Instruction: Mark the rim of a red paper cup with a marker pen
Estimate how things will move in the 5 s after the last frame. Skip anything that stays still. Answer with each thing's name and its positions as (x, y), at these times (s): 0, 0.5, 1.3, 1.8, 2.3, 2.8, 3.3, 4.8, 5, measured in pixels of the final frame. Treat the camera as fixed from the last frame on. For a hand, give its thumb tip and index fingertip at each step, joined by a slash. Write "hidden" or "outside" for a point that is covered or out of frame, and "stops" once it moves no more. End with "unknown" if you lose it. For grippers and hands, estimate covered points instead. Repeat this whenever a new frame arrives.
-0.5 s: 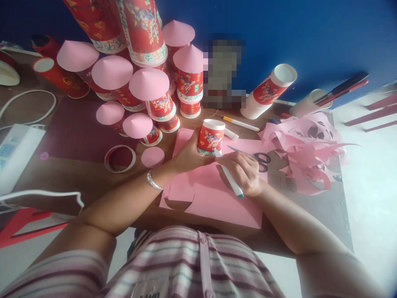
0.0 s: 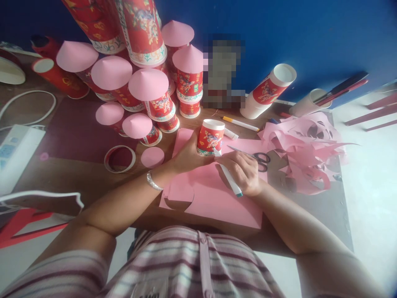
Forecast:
left hand: (226, 162)/(213, 130) (226, 161)/(212, 131) (227, 161)/(213, 132) (226, 162)/(212, 132) (226, 163)/(214, 130) (227, 163)/(215, 133) (225, 163)/(212, 132) (219, 156)/(212, 128) (221, 155)/(213, 128)

